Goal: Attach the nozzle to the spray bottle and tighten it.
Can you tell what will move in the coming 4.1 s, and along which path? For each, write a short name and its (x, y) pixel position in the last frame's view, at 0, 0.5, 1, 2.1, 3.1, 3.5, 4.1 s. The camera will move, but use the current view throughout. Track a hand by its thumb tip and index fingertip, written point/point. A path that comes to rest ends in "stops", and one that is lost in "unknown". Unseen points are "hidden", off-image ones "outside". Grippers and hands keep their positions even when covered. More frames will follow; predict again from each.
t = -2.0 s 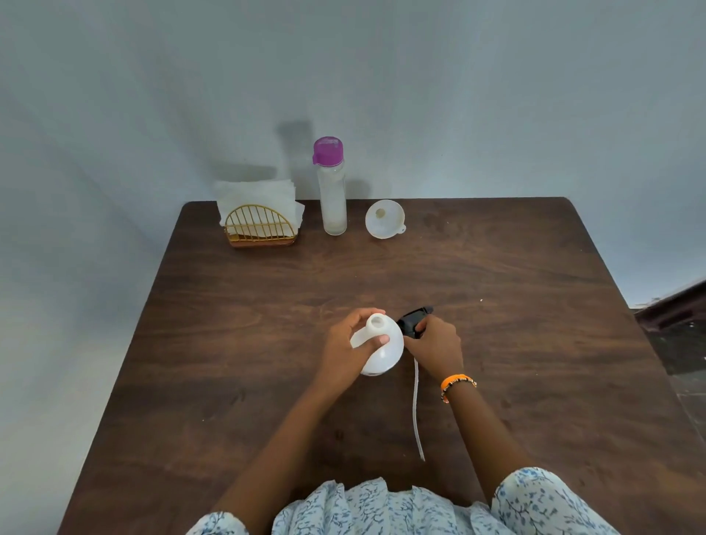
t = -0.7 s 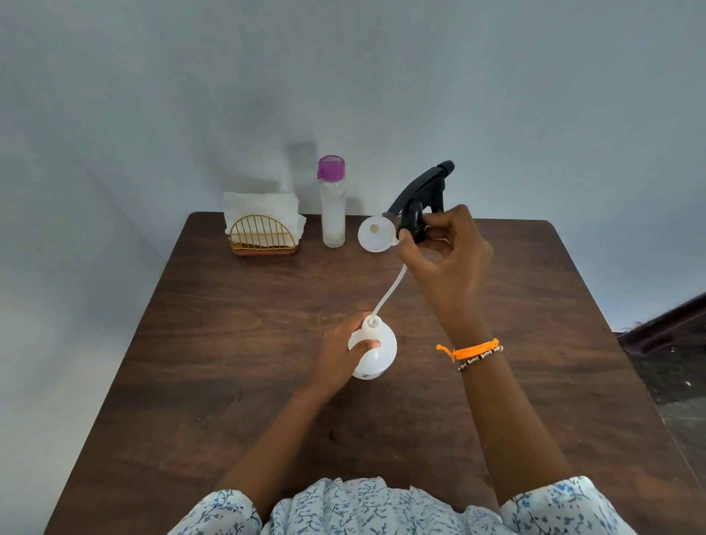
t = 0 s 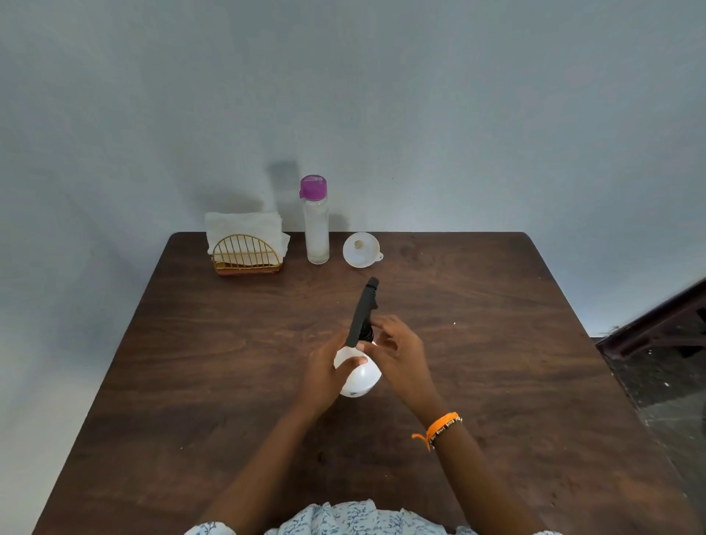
left hand: (364, 350)/(357, 336) (361, 355)/(358, 337) (356, 357)/(354, 331) (355, 353)/(352, 327) (358, 355)/(360, 335) (355, 359)/(361, 335) (349, 356)/(350, 336)
right hand: (358, 342)/(358, 320) (367, 344)/(357, 326) (347, 347)/(361, 336) (362, 350)/(352, 329) (352, 353)/(352, 331) (347, 350)/(355, 329) (348, 346)/(354, 338)

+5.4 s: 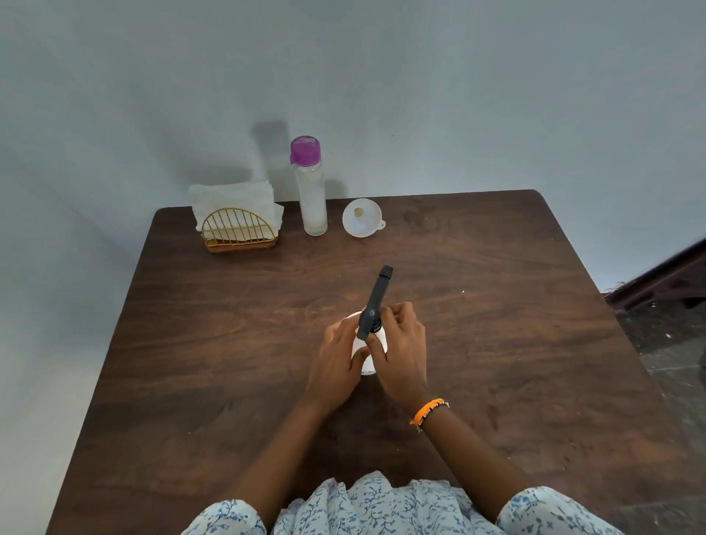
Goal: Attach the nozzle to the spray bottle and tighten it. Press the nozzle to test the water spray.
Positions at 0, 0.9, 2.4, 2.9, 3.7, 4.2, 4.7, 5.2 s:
white spray bottle: (367, 350) (372, 364) (346, 402) (423, 397) (424, 402) (420, 397) (424, 398) (425, 404)
black spray nozzle with tube: (375, 303) (380, 309) (318, 314) (431, 311) (417, 310) (422, 311) (414, 307) (414, 314)
left hand: (366, 343)/(372, 313) (390, 382)/(373, 324) (282, 363)/(287, 360) (354, 342)/(360, 344) stops
right hand: (370, 330)/(372, 322) (360, 338)/(366, 329) (299, 328)/(298, 331) (407, 315)/(408, 326) (393, 321)/(393, 322) stops

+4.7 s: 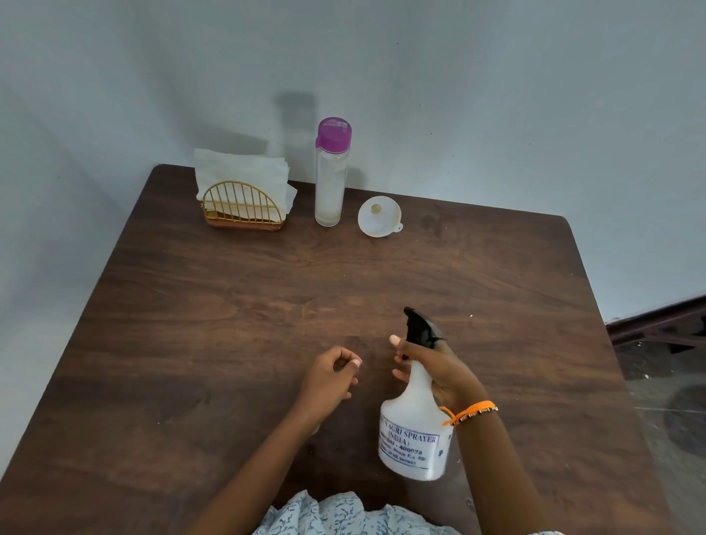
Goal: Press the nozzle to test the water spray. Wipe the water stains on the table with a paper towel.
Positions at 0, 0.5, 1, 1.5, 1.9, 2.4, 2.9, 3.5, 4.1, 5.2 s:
white spray bottle: (416, 430) (416, 436) (420, 420) (425, 435) (423, 446) (417, 421) (436, 290) (436, 216) (435, 211) (434, 210)
black spray nozzle with tube: (421, 330) (420, 337) (435, 331) (445, 338) (435, 341) (436, 329) (464, 223) (460, 168) (455, 164) (462, 164)
left hand: (354, 356)/(360, 359) (354, 355)/(361, 358) (356, 355)/(362, 358) (362, 361)/(367, 363) (356, 360)/(362, 364) (360, 357)/(365, 360) (377, 328)/(386, 331) (372, 305)/(381, 307) (385, 279)/(394, 281) (267, 254)/(273, 250)
right hand: (390, 343)/(393, 341) (394, 339)/(396, 346) (407, 328)/(411, 339) (416, 342)/(416, 348) (409, 346)/(408, 355) (407, 329)/(409, 342) (436, 231)/(442, 222) (441, 178)/(452, 162) (438, 175)/(446, 160) (285, 235)/(279, 230)

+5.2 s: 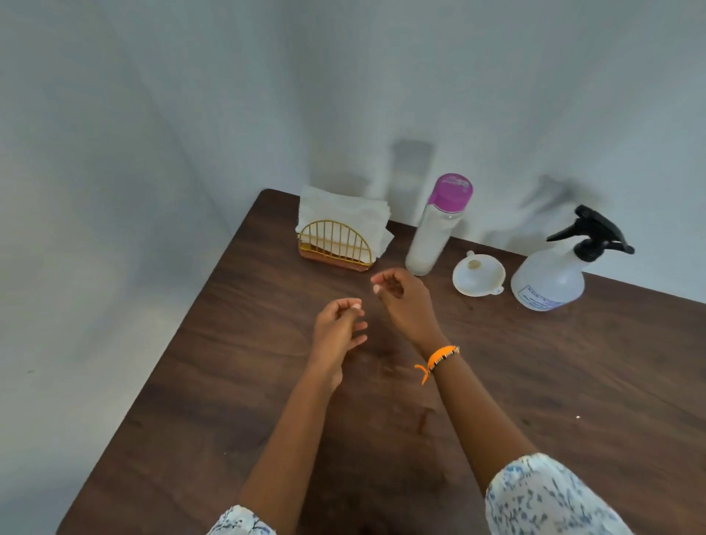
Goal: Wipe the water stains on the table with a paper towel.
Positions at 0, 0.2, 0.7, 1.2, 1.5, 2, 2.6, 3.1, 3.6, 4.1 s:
white paper towel: (343, 221) (343, 221) (343, 218) (336, 214) (341, 211) (359, 280) (385, 409) (331, 371) (329, 358) (336, 336)
left hand: (355, 304)/(362, 300) (340, 299)/(346, 295) (341, 302)/(348, 297) (350, 310)/(357, 306) (348, 309)/(355, 304) (318, 292)/(336, 284) (376, 427)/(385, 401) (333, 447)/(277, 381) stops
right hand: (377, 287)/(372, 281) (385, 256)/(377, 247) (371, 237)/(374, 235) (360, 196)/(357, 194) (365, 178)/(365, 177) (395, 244)/(387, 229) (392, 399)/(380, 384) (322, 397)/(313, 365) (330, 374)/(311, 355) (340, 357)/(320, 326)

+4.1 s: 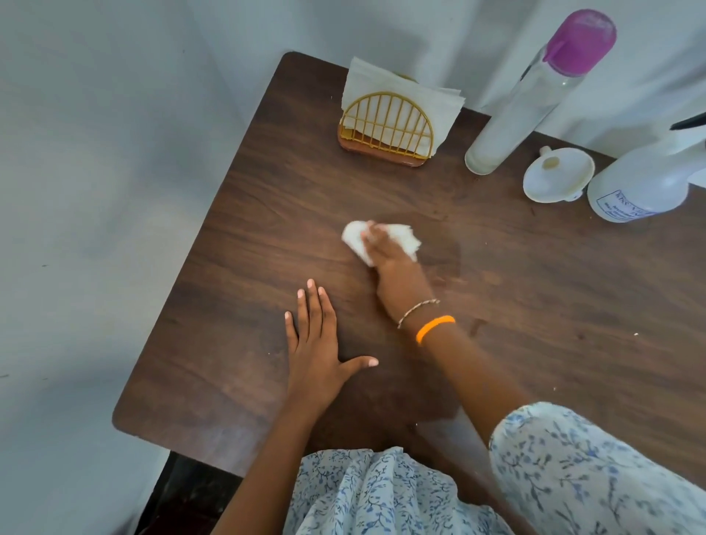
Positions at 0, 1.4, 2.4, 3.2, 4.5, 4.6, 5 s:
white paper towel: (381, 240) (602, 332) (607, 373) (532, 313) outside outside outside
left hand: (383, 355)/(321, 284) (488, 407)/(487, 323) (496, 417)/(487, 334) (493, 416)/(449, 315) outside outside outside
right hand: (386, 263)/(365, 229) (608, 330)/(599, 308) (588, 411)/(580, 355) (515, 331)/(512, 288) outside outside outside

